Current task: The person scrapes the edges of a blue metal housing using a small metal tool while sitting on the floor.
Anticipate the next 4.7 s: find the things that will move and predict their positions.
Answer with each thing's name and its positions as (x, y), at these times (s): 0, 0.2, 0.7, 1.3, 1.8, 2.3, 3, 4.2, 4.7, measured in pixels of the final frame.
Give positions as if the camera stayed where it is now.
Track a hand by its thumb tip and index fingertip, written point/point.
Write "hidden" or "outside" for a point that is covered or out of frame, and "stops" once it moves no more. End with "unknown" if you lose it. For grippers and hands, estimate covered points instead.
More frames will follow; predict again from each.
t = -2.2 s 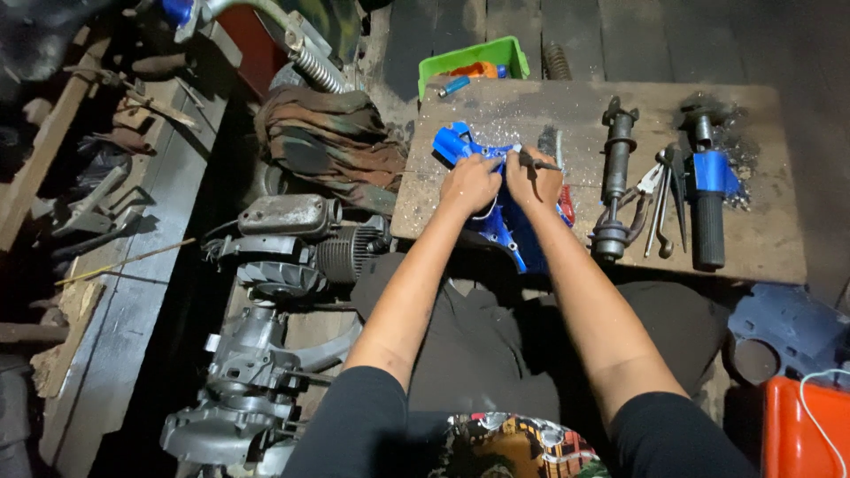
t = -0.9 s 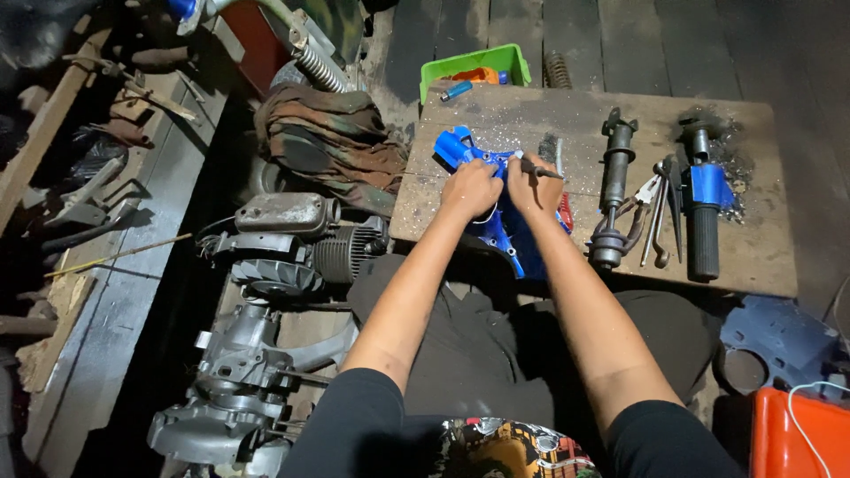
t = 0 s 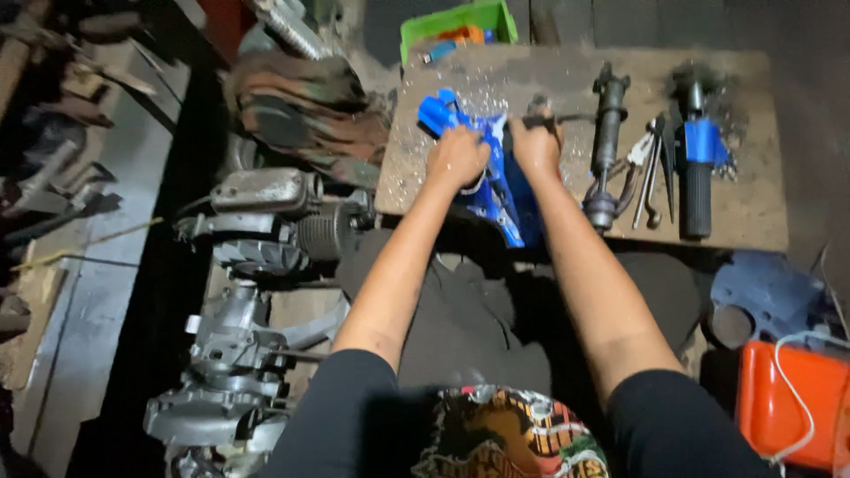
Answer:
right hand: (514, 118)/(534, 116) (515, 116)/(529, 116) (514, 125)/(516, 136) (511, 126)/(516, 134) (512, 127)/(515, 135) (514, 126)/(516, 123) (510, 128)/(512, 138) (510, 131)/(516, 143) (510, 132)/(515, 145)

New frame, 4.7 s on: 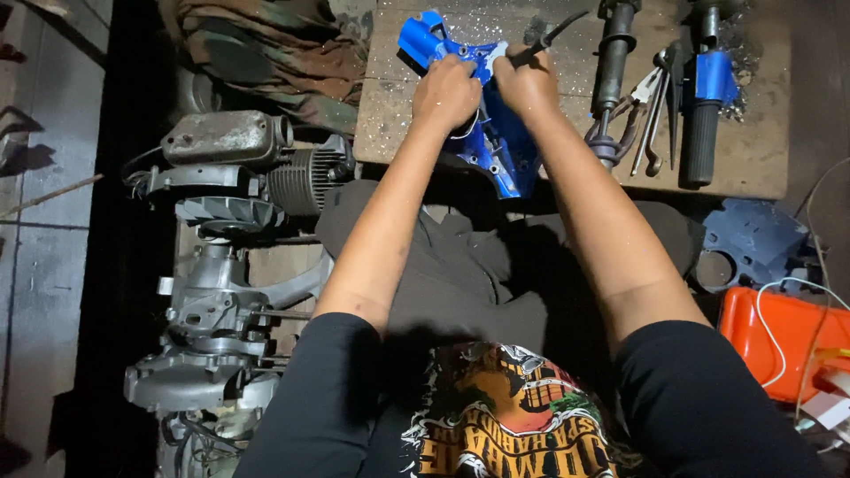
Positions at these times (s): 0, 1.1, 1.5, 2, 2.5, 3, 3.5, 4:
right hand: (502, 62)/(508, 78) (502, 56)/(498, 66) (496, 55)/(498, 68) (495, 53)/(497, 67) (493, 55)/(498, 70) (497, 50)/(498, 63) (498, 47)/(499, 56) (498, 50)/(501, 64)

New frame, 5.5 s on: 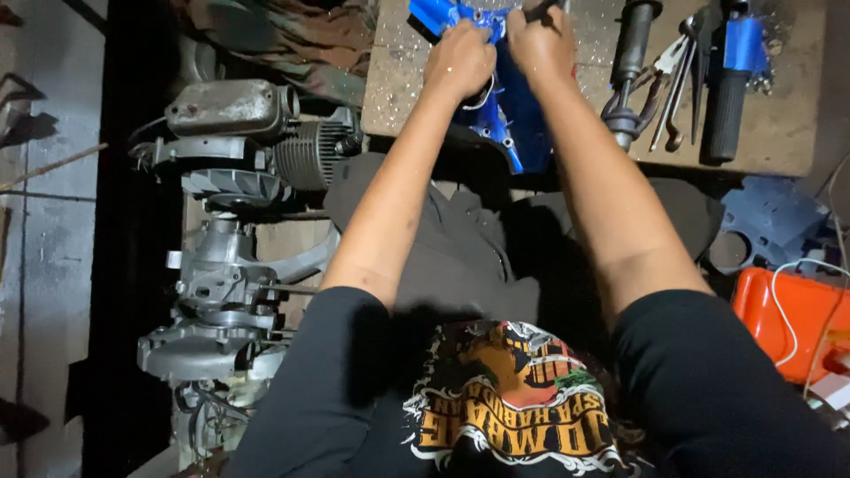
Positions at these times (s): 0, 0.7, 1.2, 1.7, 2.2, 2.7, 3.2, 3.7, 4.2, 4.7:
right hand: (516, 18)/(522, 34) (519, 20)/(524, 35) (522, 22)/(527, 37) (520, 22)/(524, 39) (520, 19)/(524, 35) (521, 8)/(519, 10) (523, 3)/(528, 21) (518, 8)/(534, 14) (517, 0)/(529, 22) unknown

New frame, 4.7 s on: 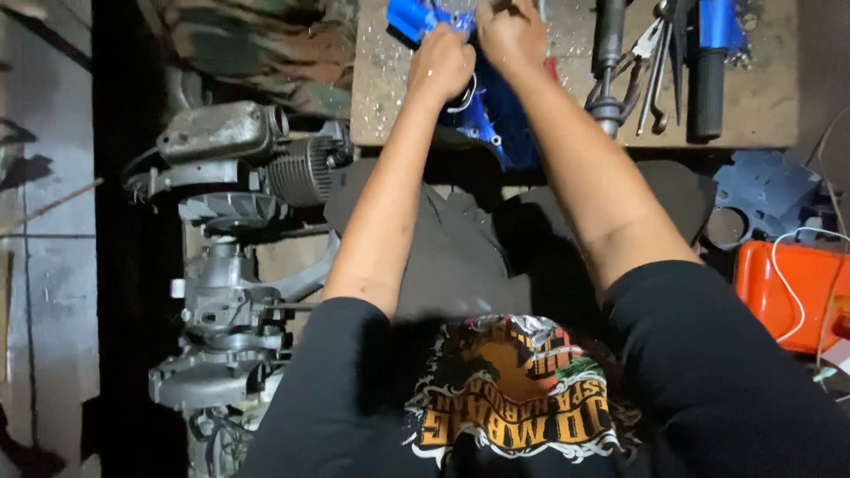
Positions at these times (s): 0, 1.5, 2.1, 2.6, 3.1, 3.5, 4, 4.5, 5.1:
blue metal housing: (481, 80) (485, 74) (480, 79) (483, 82) (487, 84) (493, 83) (495, 81) (496, 78) (497, 87)
dark metal scraper tool: hidden (510, 4) (509, 8) (514, 12) (539, 34) (559, 36) (534, 66) (513, 48) (496, 34)
left hand: (464, 46)/(464, 42) (452, 37)/(457, 36) (449, 42)/(456, 46) (458, 51)/(460, 38) (473, 47)/(476, 35) (459, 40)/(470, 21) (473, 41)/(461, 8) (471, 44)/(462, 27) (466, 46)/(462, 27)

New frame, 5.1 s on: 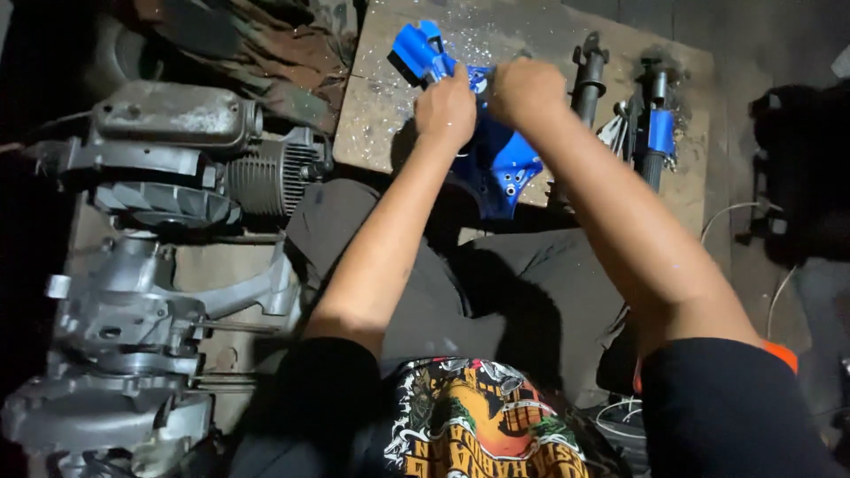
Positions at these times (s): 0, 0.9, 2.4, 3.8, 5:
blue metal housing: (481, 130) (493, 124) (491, 121) (497, 123) (486, 123)
dark metal scraper tool: (494, 84) (495, 78) (497, 79) (504, 89) (532, 66)
left hand: (460, 86)/(459, 67) (466, 80)/(469, 61) (465, 90)/(469, 81) (469, 88)/(473, 81) (458, 95)/(462, 85)
right hand: (501, 86)/(511, 96) (521, 86)/(525, 101) (513, 98)/(514, 109) (521, 108)/(519, 119) (522, 64)/(547, 66)

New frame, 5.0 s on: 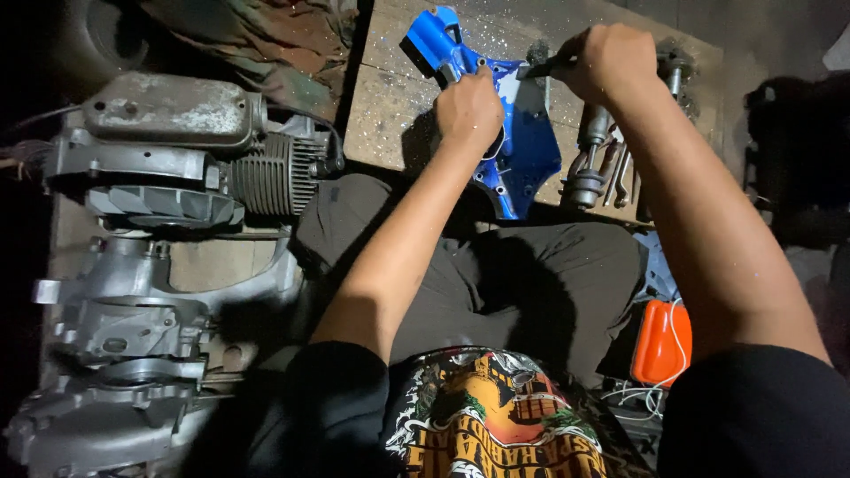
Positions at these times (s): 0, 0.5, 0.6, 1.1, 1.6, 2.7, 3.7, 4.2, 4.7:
dark metal scraper tool: (558, 65) (545, 66) (543, 67) (531, 68) (542, 152) (530, 135) (534, 94) (558, 43) (560, 46)
left hand: (480, 94)/(483, 82) (478, 92)/(479, 78) (477, 92)/(478, 77) (473, 95)/(472, 81) (469, 87)/(472, 82) (473, 90)/(472, 85) (473, 90)/(474, 88) (472, 102)/(470, 101) (476, 99)/(474, 101)

